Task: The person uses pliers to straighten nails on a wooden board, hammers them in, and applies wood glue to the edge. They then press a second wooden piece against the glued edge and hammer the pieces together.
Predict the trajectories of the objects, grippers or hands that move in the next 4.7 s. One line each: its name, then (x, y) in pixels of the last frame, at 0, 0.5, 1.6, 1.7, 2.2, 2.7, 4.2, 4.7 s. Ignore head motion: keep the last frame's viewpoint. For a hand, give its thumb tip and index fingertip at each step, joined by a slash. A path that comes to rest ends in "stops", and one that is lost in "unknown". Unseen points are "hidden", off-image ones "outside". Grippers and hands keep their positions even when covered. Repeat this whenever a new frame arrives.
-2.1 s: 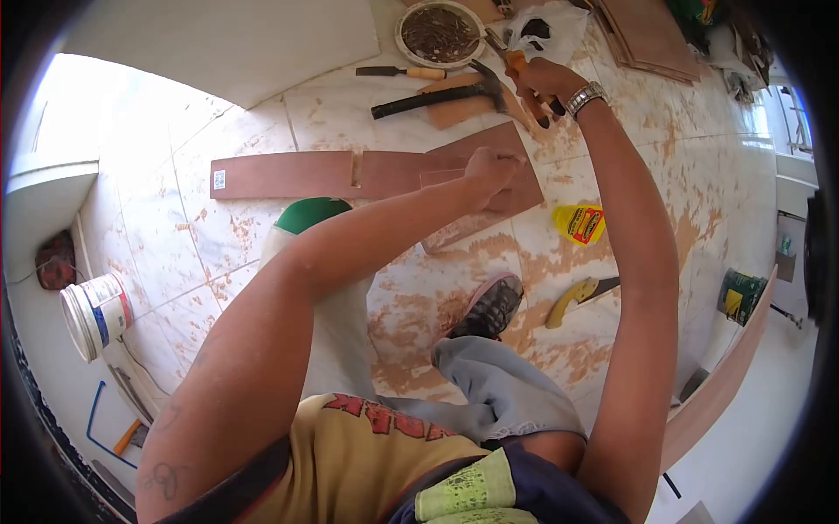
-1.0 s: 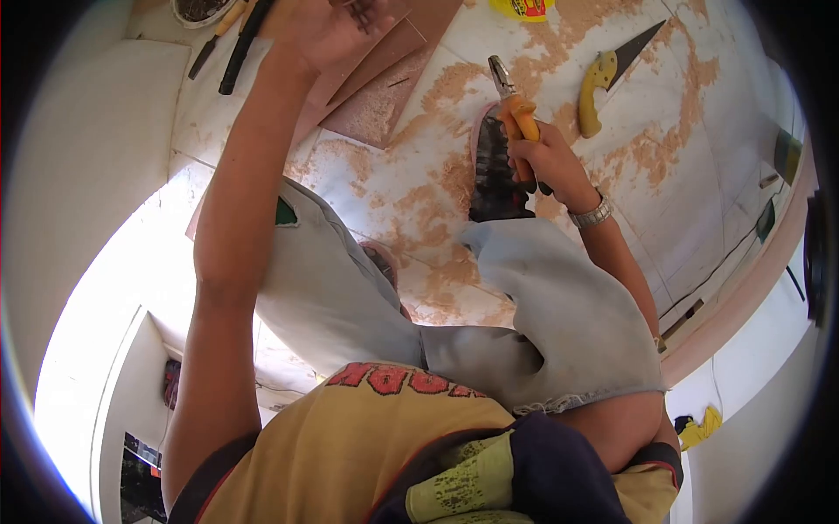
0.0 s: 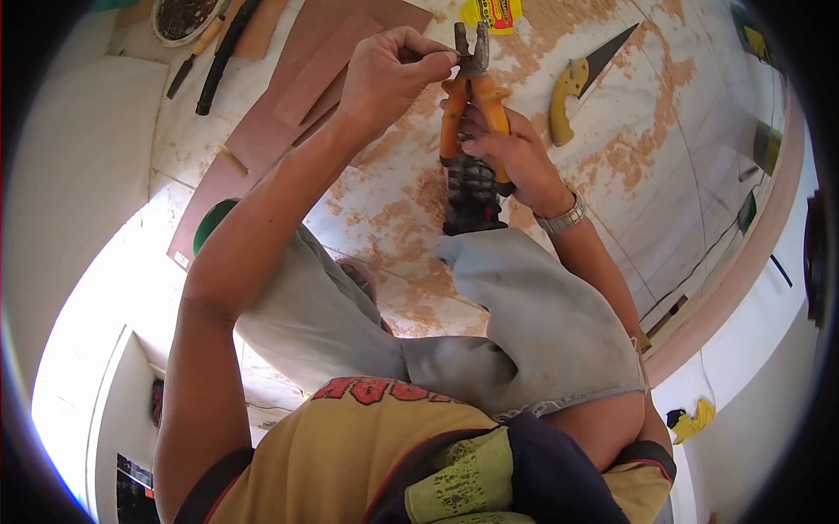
orange-handled pliers: (473, 92) (469, 93) (465, 139) (467, 136) (455, 124) (453, 115) (456, 125) (456, 125)
small metal nail: (463, 58) (458, 65) (450, 120) (450, 116) (440, 103) (427, 99) hidden hidden
left hand: (449, 61)/(440, 60) (450, 71)/(440, 70) (443, 128)/(444, 123) (442, 123)/(442, 122) (430, 108)/(427, 116) (413, 103)/(411, 113) (317, 44)/(313, 44) outside
right hand: (474, 143)/(452, 105) (466, 144)/(452, 106) (458, 165)/(466, 122) (461, 162)/(467, 120) (458, 149)/(456, 119) (457, 139)/(465, 121) (627, 27)/(629, 25) outside

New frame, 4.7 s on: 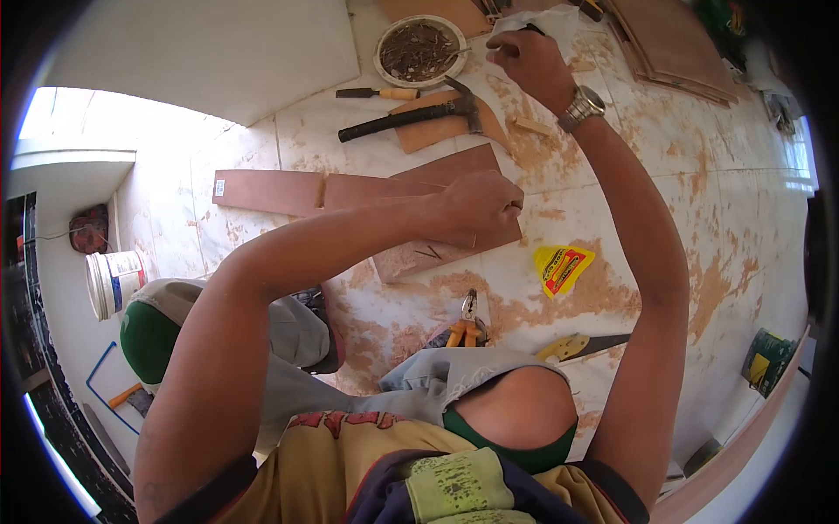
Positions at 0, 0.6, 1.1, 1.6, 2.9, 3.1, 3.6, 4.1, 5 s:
orange-handled pliers: (465, 325) (465, 325) (473, 320) (466, 326) (490, 320) (490, 329) (480, 333) (471, 340) (457, 319)
small metal nail: hidden hidden hidden hidden (492, 300) (481, 314) (477, 316) (465, 323) (433, 291)
left hand: (511, 212)/(511, 210) (502, 31)/(506, 24) (526, 38)/(524, 40) (511, 10)/(514, 15) (485, 306)/(479, 303) (485, 302)/(486, 303) (472, 320)/(474, 319) (455, 326)/(453, 328) (426, 297)/(423, 298)
right hand: (499, 50)/(498, 46) (487, 369)/(486, 365) (460, 341)/(465, 335) (438, 354)/(484, 323) (469, 343)/(492, 315) (476, 345)/(499, 316) (468, 348)/(494, 316) (451, 350)/(467, 329) (448, 336)/(458, 327)

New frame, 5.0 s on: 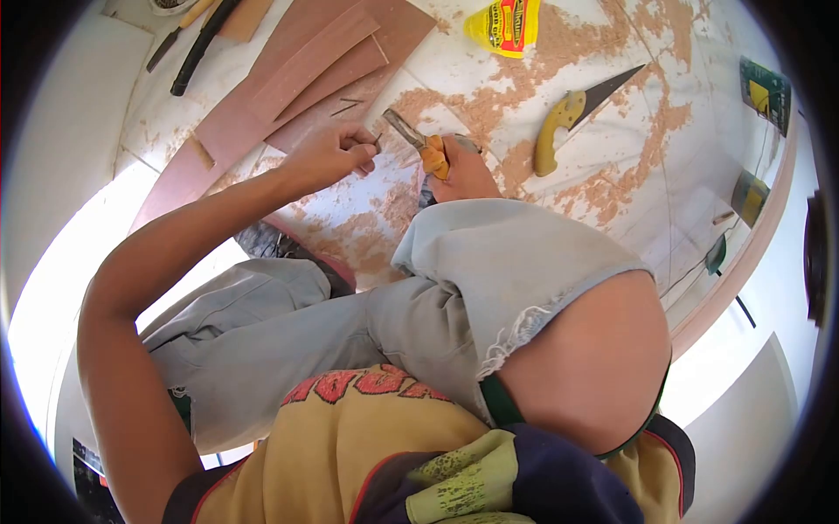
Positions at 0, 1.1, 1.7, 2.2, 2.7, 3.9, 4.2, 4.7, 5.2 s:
orange-handled pliers: (429, 149) (536, 99) outside outside hidden hidden hidden hidden hidden
black-handled claw hammer: (203, 42) (203, 42) (203, 42) (202, 5) outside (485, 184) (480, 158) (467, 131) (462, 117)
long notched plywood strip: (214, 141) (214, 141) (214, 141) (214, 141) (214, 141) (299, 82) (311, 78) stops
short plywood strip: (312, 60) (312, 60) (312, 60) (312, 60) (339, 37) outside stops
small metal nail: (378, 139) hidden outside outside outside hidden hidden (384, 51) (384, 57)
left hand: (374, 151)/(374, 155) (441, 38)/(439, 38) outside outside (334, 55)/(335, 3) outside (389, 8)/outside (379, 50)/(384, 44) (377, 58)/(376, 44)
right hand: (433, 175)/(437, 157) (515, 126)/(539, 90) outside outside outside (466, 190)/(475, 194) (458, 159)/(466, 163) (447, 134)/(456, 156) (437, 113)/(441, 136)

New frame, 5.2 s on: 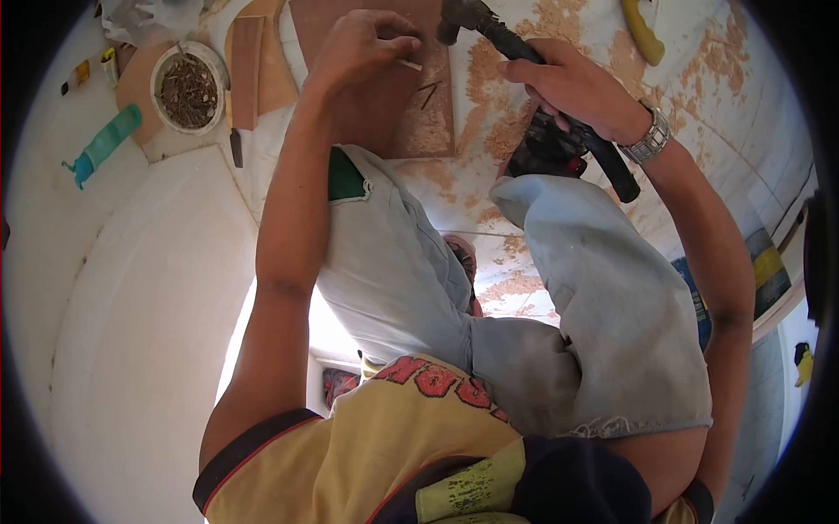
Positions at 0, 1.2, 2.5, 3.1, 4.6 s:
black-handled claw hammer: (531, 65) (549, 68) (556, 80) (554, 86) (546, 88)
right hand: (506, 69)/(528, 85) (513, 58)/(541, 82) (496, 28)/(503, 52) (495, 27)/(506, 55) (497, 49)/(510, 76)

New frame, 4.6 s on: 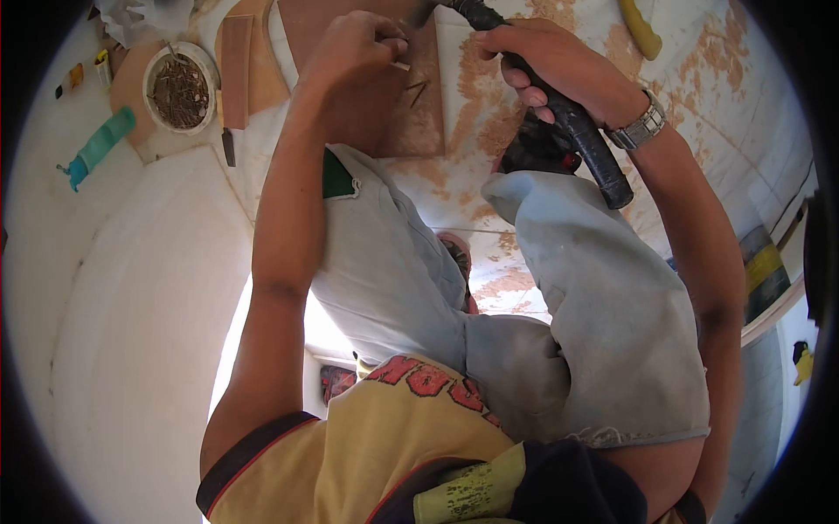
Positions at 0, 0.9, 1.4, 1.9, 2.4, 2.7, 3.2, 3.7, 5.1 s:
black-handled claw hammer: (537, 81) (518, 86) (476, 92) (492, 80) (480, 85) (477, 85) (491, 74) (459, 114) (500, 34)
long notched plywood strip: (367, 110) (352, 136) (347, 130) (348, 130) (344, 112) (339, 109) (339, 112) (339, 110) (326, 91)
small metal nail: (405, 39) (375, 73) (365, 69) (363, 72) (354, 80) stops
left hand: (401, 45)/(393, 37) (373, 80)/(358, 70) (363, 75)/(355, 71) (363, 76)/(356, 74) (374, 123)/(298, 83) (368, 114)/(292, 82) (366, 121)/(300, 87) (363, 120)/(300, 86) (363, 95)/(289, 70)
right hand: (486, 42)/(500, 70) (479, 55)/(503, 85) (425, 58)/(444, 79) (438, 37)/(445, 58) (439, 45)/(436, 61) (440, 48)/(437, 70) (447, 34)/(441, 50) (428, 76)/(433, 93) outside/(434, 10)

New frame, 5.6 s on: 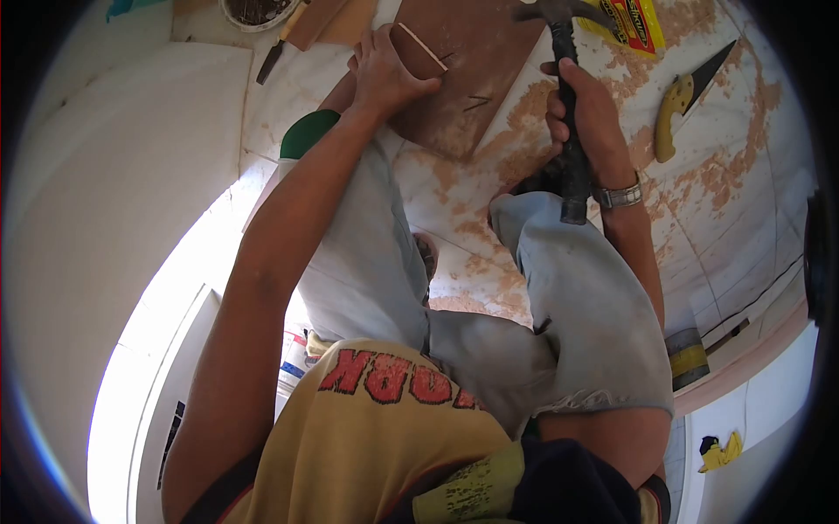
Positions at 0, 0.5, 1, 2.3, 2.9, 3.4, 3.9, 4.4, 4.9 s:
black-handled claw hammer: (568, 94) (567, 99) (563, 102) (577, 146) (606, 141) (565, 113) (550, 108) (548, 105) (528, 101)
long notched plywood strip: (412, 63) (411, 62) (412, 63) (398, 82) stops
small metal nail: (478, 98) (478, 98) (478, 98) (484, 98) (424, 15) (436, 19) (432, 27) (425, 27) hidden
left hand: (434, 81)/(389, 25) (433, 81)/(389, 26) (433, 81)/(389, 25) (483, 107)/(489, 92) (429, 17)/(425, 6) (436, 21)/(433, 18) (433, 26)/(423, 21) (425, 29)/(418, 21) (422, 28)/(416, 21)
right hand: (563, 61)/(542, 68) (551, 57)/(537, 72) (553, 66)/(534, 79) (555, 123)/(553, 130) (585, 92)/(584, 96) (541, 99)/(539, 102) (528, 84)/(535, 100) (529, 64)/(535, 89) (506, 55)/(508, 79)

